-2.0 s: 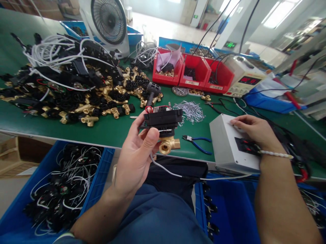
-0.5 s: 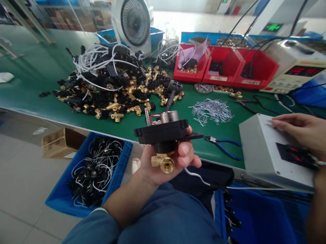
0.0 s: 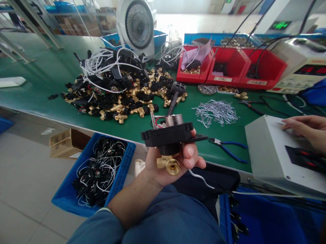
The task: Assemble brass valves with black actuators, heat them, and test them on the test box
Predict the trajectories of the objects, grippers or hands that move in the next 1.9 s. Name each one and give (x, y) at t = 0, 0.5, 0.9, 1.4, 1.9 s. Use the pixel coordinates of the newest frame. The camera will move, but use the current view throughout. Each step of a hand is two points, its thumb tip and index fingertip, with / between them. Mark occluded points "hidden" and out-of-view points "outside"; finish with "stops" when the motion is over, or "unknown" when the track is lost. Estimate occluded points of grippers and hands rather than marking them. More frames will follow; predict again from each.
black actuator with brass valve assembly: (169, 141) (167, 141) (170, 140) (192, 131) (193, 134)
white test cable with black connector: (265, 195) (265, 195) (265, 195) (265, 195) (286, 189)
left hand: (177, 125)/(194, 133) (180, 130)/(193, 131) (181, 128)/(197, 129) (191, 128)/(181, 116) (186, 124)/(191, 122)
right hand: (285, 126)/(284, 126) (285, 126)/(285, 127) (285, 126)/(284, 128) (286, 122)/(287, 123) (221, 194)/(218, 189)

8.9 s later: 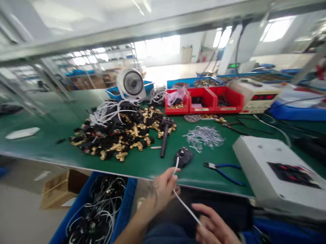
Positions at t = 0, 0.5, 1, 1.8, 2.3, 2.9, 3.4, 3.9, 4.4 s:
left hand: (177, 174)/(180, 170) (180, 180)/(181, 175) (183, 156)/(175, 147) (221, 208)/(223, 213) (220, 205)/(222, 196) (216, 203)/(217, 211) (215, 205)/(216, 222) (212, 203)/(210, 219) (211, 204)/(209, 222)

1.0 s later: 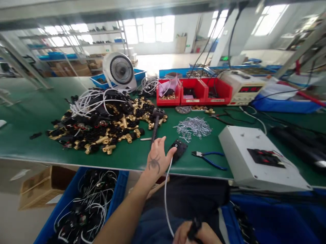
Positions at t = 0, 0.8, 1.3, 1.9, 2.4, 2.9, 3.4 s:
black actuator with white cable: (178, 148) (167, 147) stops
white test cable with black connector: hidden hidden (294, 196) (319, 217) (296, 193) (294, 189) (296, 195)
left hand: (172, 147)/(164, 138) (205, 193)/(206, 197) (204, 191)/(206, 183) (200, 189)/(201, 196) (199, 191)/(199, 205) (196, 190)/(194, 204) (196, 190)/(193, 207)

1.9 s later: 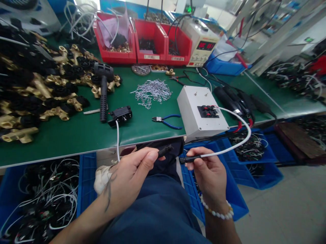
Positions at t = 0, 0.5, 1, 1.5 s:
white test cable with black connector: (236, 146) (230, 132) (228, 129) (229, 134)
left hand: (155, 151)/(159, 156) (155, 153)/(158, 163) (152, 153)/(154, 164) (152, 153)/(153, 166)
right hand: (194, 156)/(194, 152) (189, 145)/(185, 144) (183, 146)/(182, 145) (182, 149)/(182, 149)

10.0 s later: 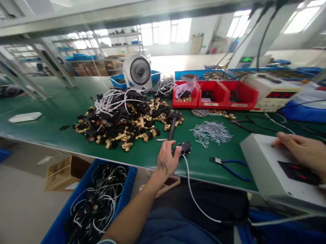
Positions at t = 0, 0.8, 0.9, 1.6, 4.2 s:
black actuator with white cable: (182, 148) (195, 158) (201, 162) (206, 178) (189, 155)
left hand: (177, 146)/(174, 142) (200, 168)/(191, 146) (203, 175)/(199, 151) (204, 196)/(200, 157) (131, 148)/(128, 143)
right hand: (274, 132)/(276, 143) (305, 144)/(296, 138) (246, 182)/(237, 143) (226, 197)/(218, 158) (156, 208)/(154, 217)

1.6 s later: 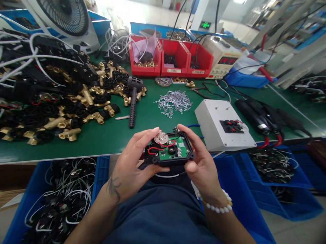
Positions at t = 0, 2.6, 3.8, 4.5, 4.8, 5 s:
black actuator with white cable: (169, 149) (155, 128) stops
brass valve with round black cap: hidden (62, 134) (140, 149) (159, 159) stops
left hand: (168, 167)/(161, 129) (75, 136)/(69, 129) (150, 155)/(135, 141) (168, 171)/(163, 141) (153, 164)/(157, 144) (154, 162)/(159, 145)
right hand: (186, 165)/(179, 125) (124, 191)/(125, 197) (142, 164)/(146, 142) (170, 156)/(164, 153) (154, 183)/(158, 155) (155, 172)/(157, 157)

